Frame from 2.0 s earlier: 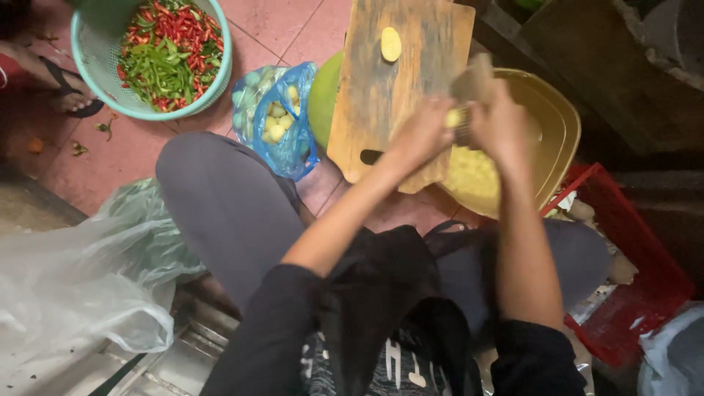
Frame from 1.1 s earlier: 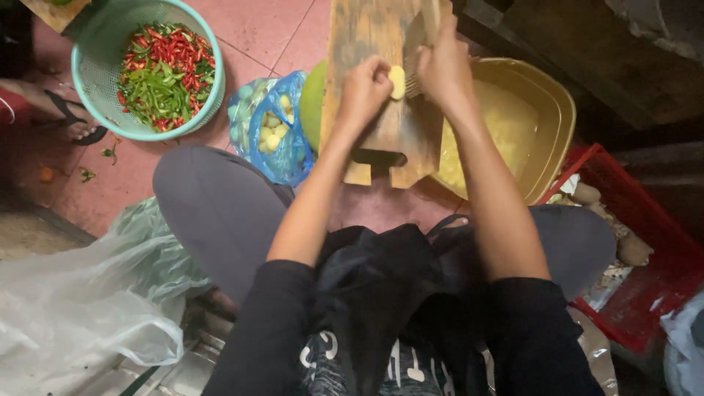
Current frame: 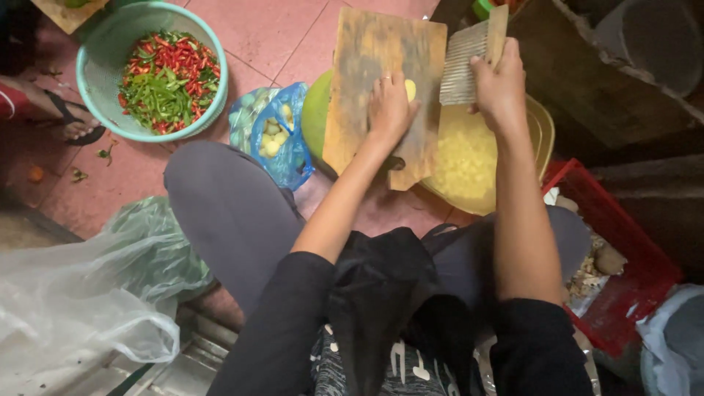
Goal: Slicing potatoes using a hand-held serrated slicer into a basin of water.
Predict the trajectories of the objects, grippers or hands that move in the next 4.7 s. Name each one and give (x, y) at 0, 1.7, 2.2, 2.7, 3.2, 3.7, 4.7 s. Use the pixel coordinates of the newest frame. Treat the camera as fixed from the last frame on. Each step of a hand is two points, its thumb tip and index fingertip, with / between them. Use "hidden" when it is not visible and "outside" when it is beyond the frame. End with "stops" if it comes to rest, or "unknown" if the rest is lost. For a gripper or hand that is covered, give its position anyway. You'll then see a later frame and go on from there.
crinkle slicer with wooden handle: (472, 59) (576, 72) (588, 89) (570, 83) (488, 82) (429, 60) hidden
small peeled potato: hidden hidden hidden (260, 96) (416, 100) (414, 100) hidden
left hand: (415, 103)/(400, 77) outside (299, 128)/(296, 125) (271, 92)/(259, 86) (419, 108)/(416, 90) (414, 97)/(413, 92) (493, 23)/(483, 13)
right hand: (476, 56)/(489, 52) (589, 68)/(593, 77) (595, 81)/(589, 89) (571, 84)/(591, 73) (489, 85)/(508, 59) (433, 76)/(446, 56) (407, 89)/(411, 65)

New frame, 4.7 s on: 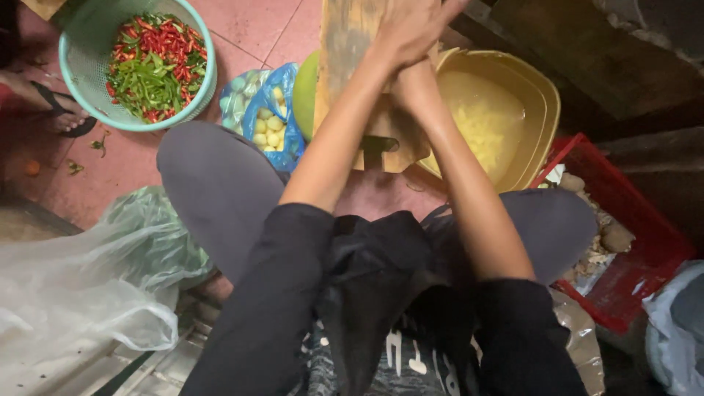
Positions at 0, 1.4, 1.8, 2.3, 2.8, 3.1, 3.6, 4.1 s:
crinkle slicer with wooden handle: hidden (392, 52) (381, 62) (443, 46) (408, 59) (387, 61) (387, 62) (506, 133)
left hand: (467, 9)/outside (385, 101)/(386, 93) (381, 105)/(383, 94) (383, 120)/(398, 105) (384, 108)/(381, 89) (383, 105)/(382, 93) (383, 106)/(380, 86) (482, 121)/(494, 98)
right hand: (390, 79)/(392, 55) (398, 67)/(405, 41) (389, 79)/(395, 64) (447, 49)/(461, 24) (417, 66)/(427, 42) (393, 75)/(399, 52) (394, 79)/(401, 57) (509, 120)/(519, 117)

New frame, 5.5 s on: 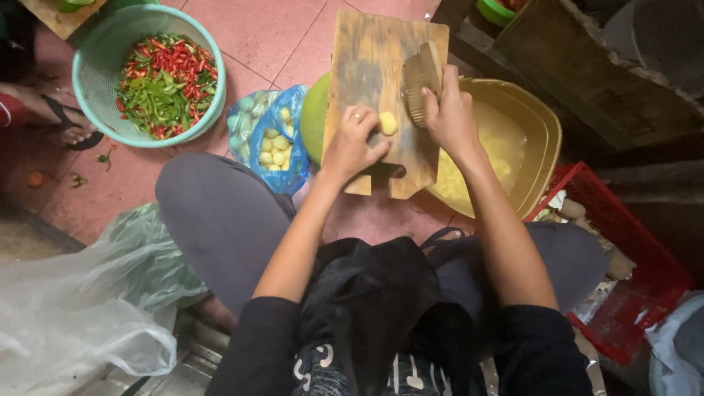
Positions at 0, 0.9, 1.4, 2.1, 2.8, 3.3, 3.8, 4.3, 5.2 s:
crinkle slicer with wooden handle: (422, 81) (386, 87) (442, 90) (394, 88) (514, 145) (581, 113) (579, 123) (492, 87) (394, 64)
small peeled potato: hidden hidden hidden hidden hidden hidden (281, 142) (409, 99) (394, 106)
blue plastic bag of potatoes: (269, 137) (269, 137) (269, 137) (269, 137) (269, 137) (269, 137) (284, 135) (269, 132) (269, 132)
left hand: (387, 131)/(377, 124) (384, 129)/(386, 121) (395, 134)/(399, 113) (394, 130)/(395, 108) (505, 139)/(512, 115) (288, 153)/(285, 148) (292, 137)/(276, 133) (410, 109)/(412, 81) (391, 105)/(390, 101)
right hand: (427, 89)/(437, 67) (393, 105)/(402, 90) (448, 91)/(460, 75) (401, 109)/(408, 88) (503, 142)/(518, 126) (573, 124)/(592, 103) (571, 130)/(589, 109) (486, 102)/(509, 71) (402, 86)/(408, 64)

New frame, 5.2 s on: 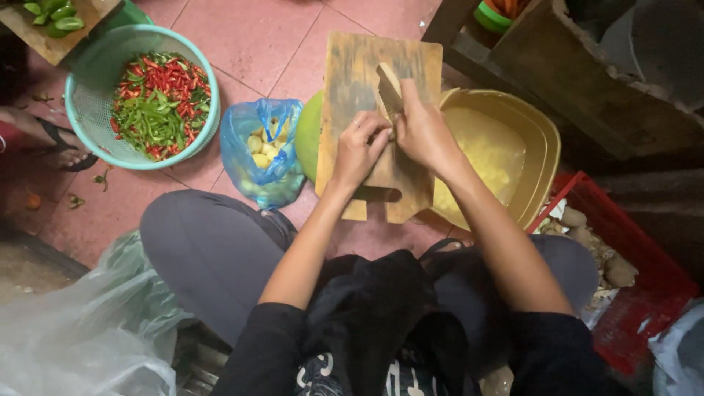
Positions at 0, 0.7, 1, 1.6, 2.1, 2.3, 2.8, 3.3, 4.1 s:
crinkle slicer with wooden handle: (388, 91) (387, 94) (392, 99) (371, 106) (440, 115) (412, 103) (376, 106) (518, 136) (410, 97)
small peeled potato: (389, 132) (383, 140) (381, 133) (383, 137) (385, 139) (388, 136) (383, 141) (475, 163) hidden
peeled potato half: hidden hidden hidden hidden (410, 130) (410, 130) (410, 130) (410, 130) (393, 131)
left hand: (387, 132)/(385, 127) (380, 147)/(383, 125) (381, 143)/(377, 128) (377, 140)/(377, 130) (385, 144)/(380, 127) (385, 144)/(384, 124) (381, 138)/(382, 123) (471, 175)/(474, 153) (386, 130)/(385, 123)
right hand: (397, 113)/(402, 92) (398, 111)/(405, 92) (401, 113)/(407, 84) (384, 125)/(384, 103) (440, 119)/(453, 90) (420, 115)/(430, 86) (391, 120)/(390, 98) (513, 147)/(530, 126) (417, 109)/(426, 84)

